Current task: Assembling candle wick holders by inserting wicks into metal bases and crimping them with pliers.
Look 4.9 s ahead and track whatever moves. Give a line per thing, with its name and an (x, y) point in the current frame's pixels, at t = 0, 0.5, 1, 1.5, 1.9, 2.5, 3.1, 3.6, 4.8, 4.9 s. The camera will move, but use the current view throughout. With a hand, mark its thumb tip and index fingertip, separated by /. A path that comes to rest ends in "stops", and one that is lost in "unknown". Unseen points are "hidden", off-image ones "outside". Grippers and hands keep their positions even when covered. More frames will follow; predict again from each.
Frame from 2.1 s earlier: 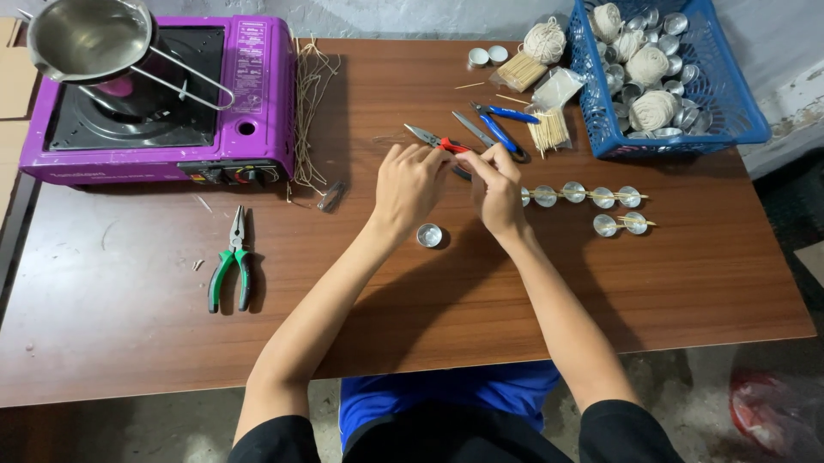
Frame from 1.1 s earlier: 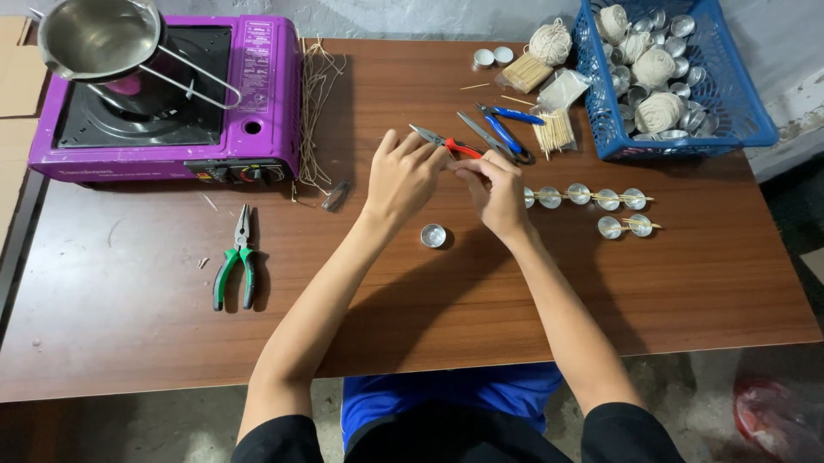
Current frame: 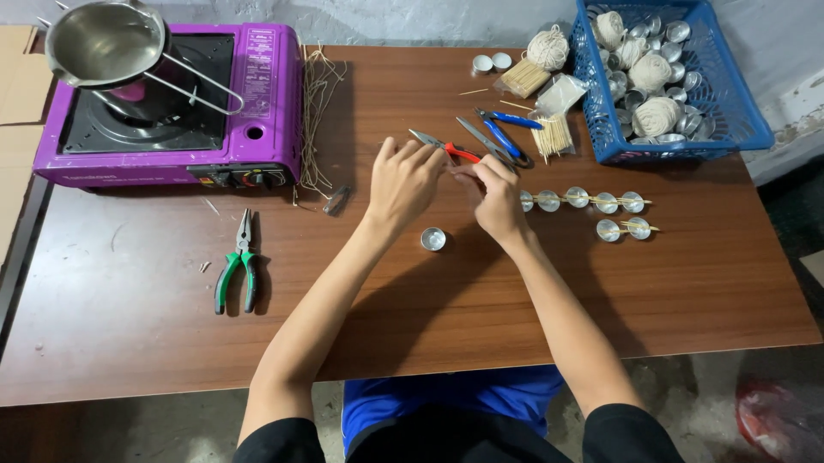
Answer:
candle wick with metal base: (452, 167) (451, 168) (462, 161) (459, 161) (459, 166) (453, 172) (449, 177) (449, 175) (419, 175) (417, 176)
left hand: (442, 167)/(438, 164) (444, 175)/(442, 169) (450, 168)/(458, 161) (458, 167)/(454, 161) (456, 168)/(454, 163) (440, 172)/(443, 168) (441, 177)/(441, 175) (444, 177)/(443, 173) (417, 182)/(416, 170) (410, 184)/(409, 171)
right hand: (453, 173)/(452, 172) (459, 172)/(454, 171) (467, 164)/(466, 161) (459, 167)/(459, 161) (461, 169)/(459, 163) (455, 175)/(453, 170) (451, 188)/(446, 182) (449, 183)/(448, 174) (421, 185)/(421, 162) (425, 180)/(425, 161)

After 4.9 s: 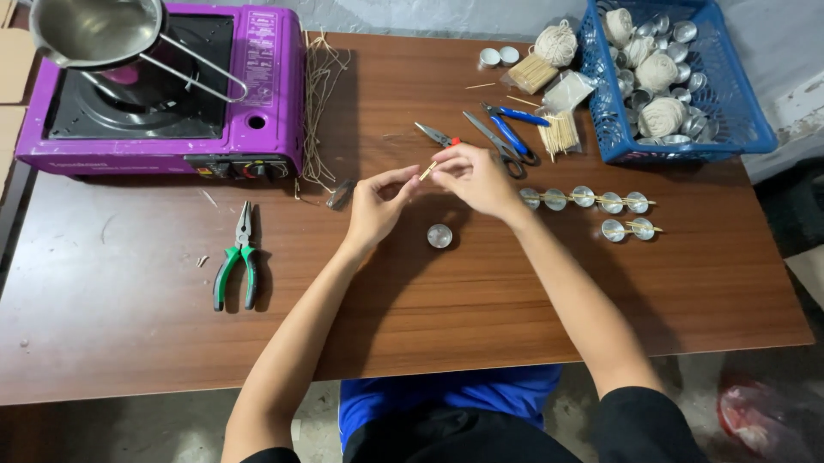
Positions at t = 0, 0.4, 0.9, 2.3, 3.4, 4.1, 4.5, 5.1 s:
red-and-black needle-nose pliers: (453, 141) (454, 146) (463, 127) (453, 210) stops
candle wick with metal base: (426, 174) (409, 172) (406, 171) (422, 177) stops
right hand: (434, 177)/(434, 158) (455, 163)/(471, 151) (466, 141)/(484, 147) (458, 222)/(463, 224) stops

